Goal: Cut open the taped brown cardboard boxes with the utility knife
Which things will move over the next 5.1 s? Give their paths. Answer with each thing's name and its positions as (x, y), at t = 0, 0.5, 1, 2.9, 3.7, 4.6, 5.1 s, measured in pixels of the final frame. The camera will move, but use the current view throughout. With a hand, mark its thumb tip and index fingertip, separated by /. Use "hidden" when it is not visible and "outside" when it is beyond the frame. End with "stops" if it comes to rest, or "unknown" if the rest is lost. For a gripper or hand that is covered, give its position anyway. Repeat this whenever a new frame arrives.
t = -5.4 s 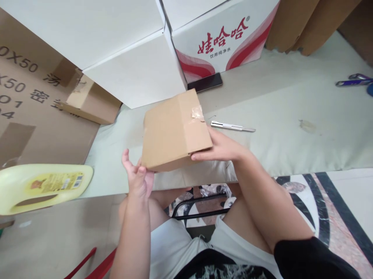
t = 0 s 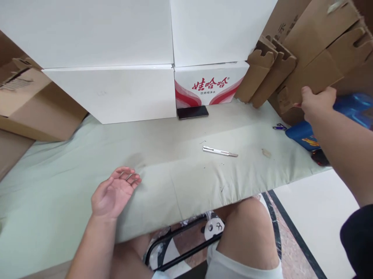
small brown cardboard box: (318, 54) (241, 110) stops
brown cardboard box with torn flap: (41, 105) (41, 105) (41, 105) (138, 198) (166, 180) (134, 154) (170, 160)
left hand: (114, 175)/(123, 171) (118, 175)/(132, 172) (94, 173)/(105, 175) (42, 186)/(52, 192) (71, 202)/(80, 172) unknown
right hand: (299, 92)/(306, 86) (262, 105)/(261, 107) unknown

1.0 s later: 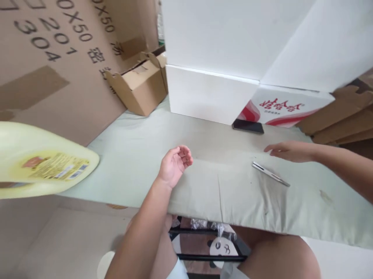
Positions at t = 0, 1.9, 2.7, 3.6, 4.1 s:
brown cardboard box with torn flap: (140, 87) (189, 178) (214, 174) (194, 141) (215, 158)
left hand: (181, 145)/(185, 149) (166, 141)/(160, 147) (186, 160)/(184, 140) unknown

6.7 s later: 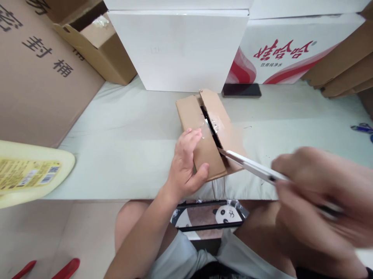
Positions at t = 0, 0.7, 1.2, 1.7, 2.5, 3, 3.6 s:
brown cardboard box with torn flap: (209, 136) (182, 123) (180, 122) (178, 116) (193, 130) (185, 155) (181, 147)
left hand: (207, 165)/(206, 134) (149, 136)/(151, 129) (172, 156)/(152, 124) (169, 142)/(148, 124) (137, 137)/(146, 128) unknown

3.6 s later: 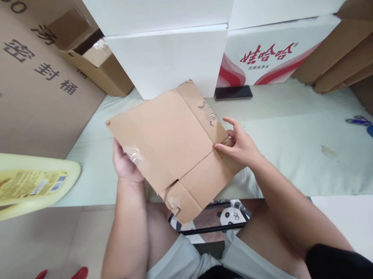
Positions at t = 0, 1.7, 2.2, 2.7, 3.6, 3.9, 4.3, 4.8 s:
brown cardboard box with torn flap: (175, 151) hidden outside (290, 99) stops
brown cardboard box with clear tape patch: (99, 65) (99, 65) (99, 65) (99, 65) (95, 74) (92, 96) (125, 172) (139, 158)
left hand: (128, 138)/(143, 136) (193, 144)/(190, 145) (190, 144)/(189, 147) (186, 141)/(185, 144) (91, 147)/(100, 151) (67, 154)/(73, 160) (78, 148)/(86, 134) (101, 136)/(95, 147)
right hand: (213, 147)/(219, 120) outside outside (331, 85)/(332, 85) (91, 83)/(92, 79) (107, 101)/(101, 97) (193, 182)/(185, 191) (206, 178)/(198, 181)

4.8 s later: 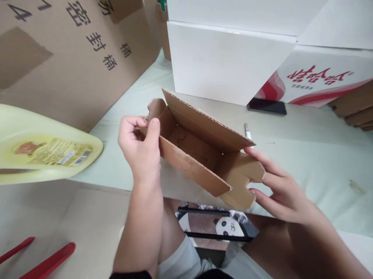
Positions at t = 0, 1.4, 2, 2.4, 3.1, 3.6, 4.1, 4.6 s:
brown cardboard box with clear tape patch: (201, 151) (217, 160) (208, 152) (250, 136) (260, 142) (249, 141) (253, 144) (245, 141)
silver utility knife: (248, 133) (248, 133) (248, 133) (248, 133) (248, 133) (255, 142) (262, 149) (276, 162)
left hand: (155, 118)/(148, 129) (196, 140)/(198, 133) (175, 133)/(181, 123) unknown
right hand: (250, 187)/(242, 188) (266, 168)/(250, 161) (253, 156)/(233, 154) (261, 178)/(255, 152) (267, 157)/(254, 145) (251, 152)/(252, 148) unknown

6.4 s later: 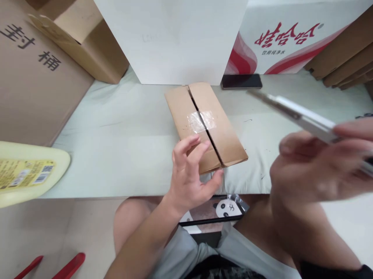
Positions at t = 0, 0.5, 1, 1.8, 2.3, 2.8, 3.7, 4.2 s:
brown cardboard box with clear tape patch: (204, 128) (174, 108) (186, 115) (190, 136) (182, 132) (174, 123) outside hidden
silver utility knife: hidden (232, 124) (236, 115) stops
left hand: (217, 167)/(212, 144) (148, 141)/(140, 129) (154, 143)/(160, 136) unknown

